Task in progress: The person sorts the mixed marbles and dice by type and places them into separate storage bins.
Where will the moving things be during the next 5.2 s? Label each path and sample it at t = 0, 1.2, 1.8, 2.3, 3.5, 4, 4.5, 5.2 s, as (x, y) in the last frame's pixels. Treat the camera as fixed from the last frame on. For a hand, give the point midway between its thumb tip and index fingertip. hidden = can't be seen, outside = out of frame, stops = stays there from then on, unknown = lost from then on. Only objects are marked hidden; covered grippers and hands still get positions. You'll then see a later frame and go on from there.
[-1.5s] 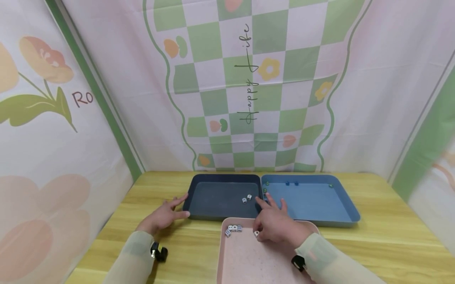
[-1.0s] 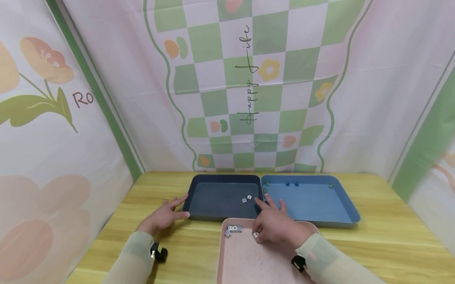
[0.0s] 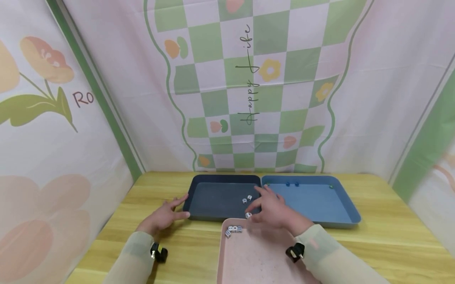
small white die: (248, 215) (238, 183) (237, 194) stops
right hand: (257, 216) (246, 183) (245, 176) (246, 177) (243, 202) (246, 215) (248, 228) (253, 235)

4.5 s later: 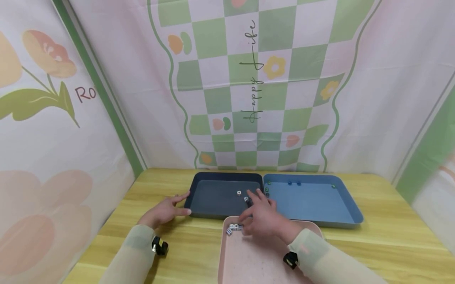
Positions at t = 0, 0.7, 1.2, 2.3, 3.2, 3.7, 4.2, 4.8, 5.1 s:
small white die: (241, 227) (243, 229) (247, 233) (247, 234) (242, 225) (240, 206) (239, 193) (237, 188) (234, 196)
right hand: (250, 227) (254, 233) (255, 236) (255, 237) (251, 225) (249, 206) (248, 193) (246, 187) (244, 181)

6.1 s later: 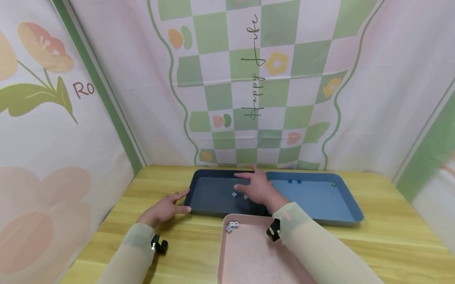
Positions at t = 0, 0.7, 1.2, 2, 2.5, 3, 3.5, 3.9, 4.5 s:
small white die: (236, 225) (236, 225) (236, 225) (239, 226) (242, 228) (243, 230) (243, 229) (240, 224) (235, 191)
right hand: (245, 180) (241, 210) (245, 224) (246, 229) (251, 232) (252, 234) (252, 233) (249, 225) (243, 192)

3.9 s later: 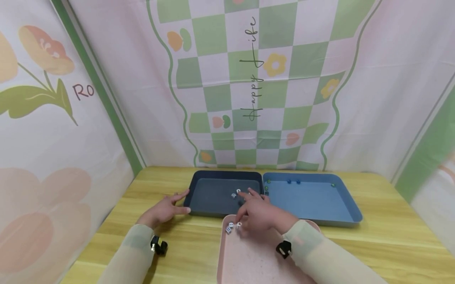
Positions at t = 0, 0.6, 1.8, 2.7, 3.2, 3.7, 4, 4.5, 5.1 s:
small white die: (239, 225) (233, 192) (226, 184) stops
right hand: (248, 225) (242, 192) (236, 175) (239, 175) (239, 185) (239, 202) (242, 219) (242, 225) (241, 231)

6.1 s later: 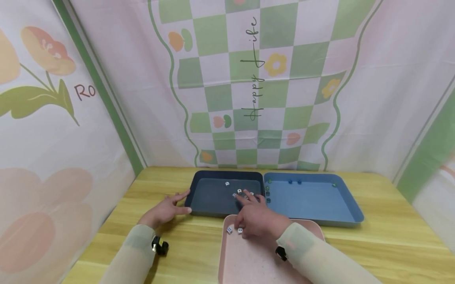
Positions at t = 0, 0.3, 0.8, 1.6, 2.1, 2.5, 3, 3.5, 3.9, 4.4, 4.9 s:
small white die: (240, 230) (240, 231) (240, 231) (233, 209) (232, 188) (230, 184) (237, 188) stops
right hand: (249, 234) (250, 235) (249, 236) (241, 210) (240, 188) (239, 185) (237, 181) (242, 178) (244, 179) (241, 186) (237, 209)

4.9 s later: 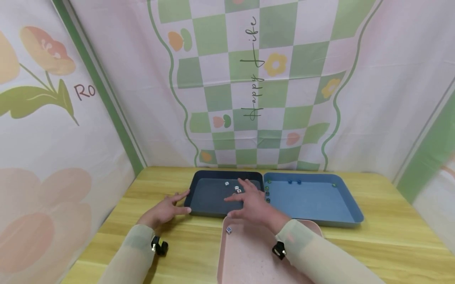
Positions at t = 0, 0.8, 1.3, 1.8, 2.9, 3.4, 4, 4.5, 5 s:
small white die: (229, 230) (229, 230) (229, 232) hidden (230, 223) (230, 194) (229, 186) (228, 192) (228, 192)
right hand: (236, 209) (236, 233) (239, 236) unknown

